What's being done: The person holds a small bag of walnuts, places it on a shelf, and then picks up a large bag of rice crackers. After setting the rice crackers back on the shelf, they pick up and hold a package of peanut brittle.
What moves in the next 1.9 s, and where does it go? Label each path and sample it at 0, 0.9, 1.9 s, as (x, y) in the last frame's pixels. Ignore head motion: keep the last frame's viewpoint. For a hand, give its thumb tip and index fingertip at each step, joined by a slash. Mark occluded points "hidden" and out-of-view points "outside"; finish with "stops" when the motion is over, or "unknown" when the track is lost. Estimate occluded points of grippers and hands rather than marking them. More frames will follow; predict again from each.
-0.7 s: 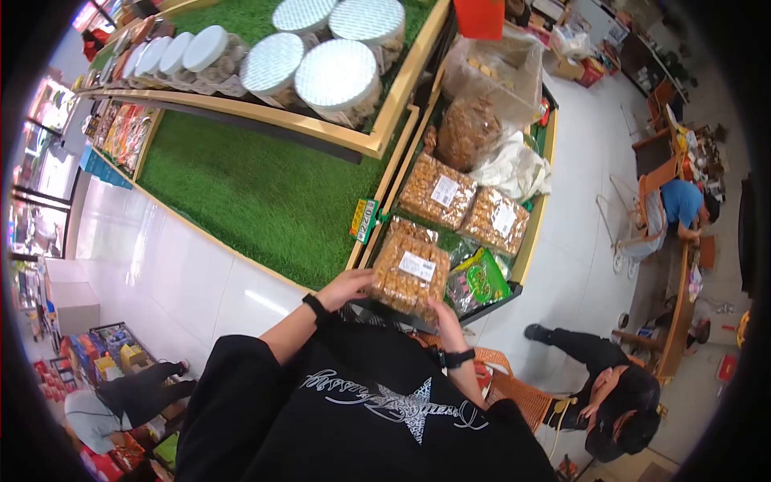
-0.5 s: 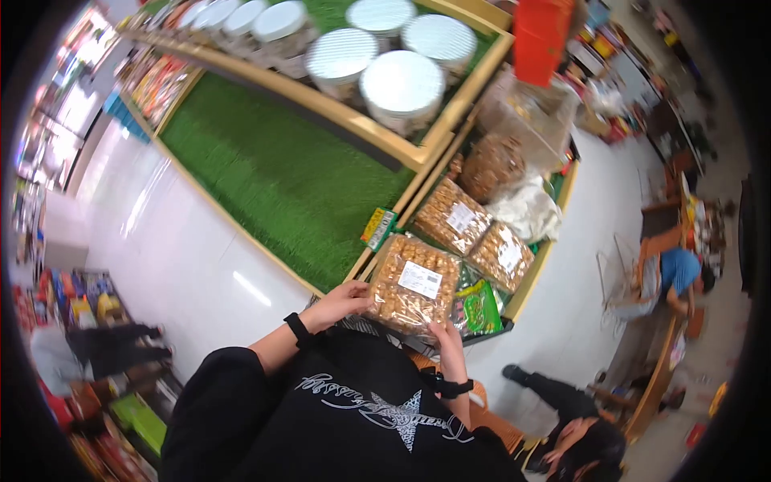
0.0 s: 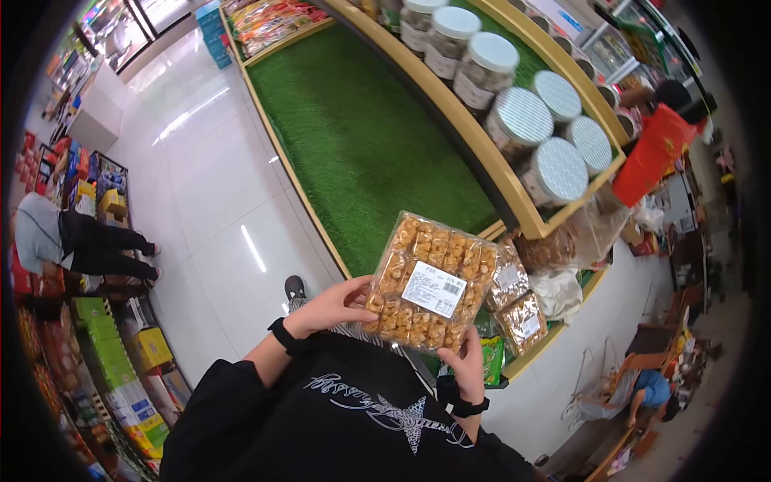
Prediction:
clear package of peanut brittle: (430, 284) (175, 188) (173, 93)
left hand: (377, 317)/(382, 281) (150, 241)/(153, 218) (152, 128)/(152, 123)
right hand: (438, 349)/(453, 328) (190, 215)/(206, 199) (193, 89)/(202, 85)

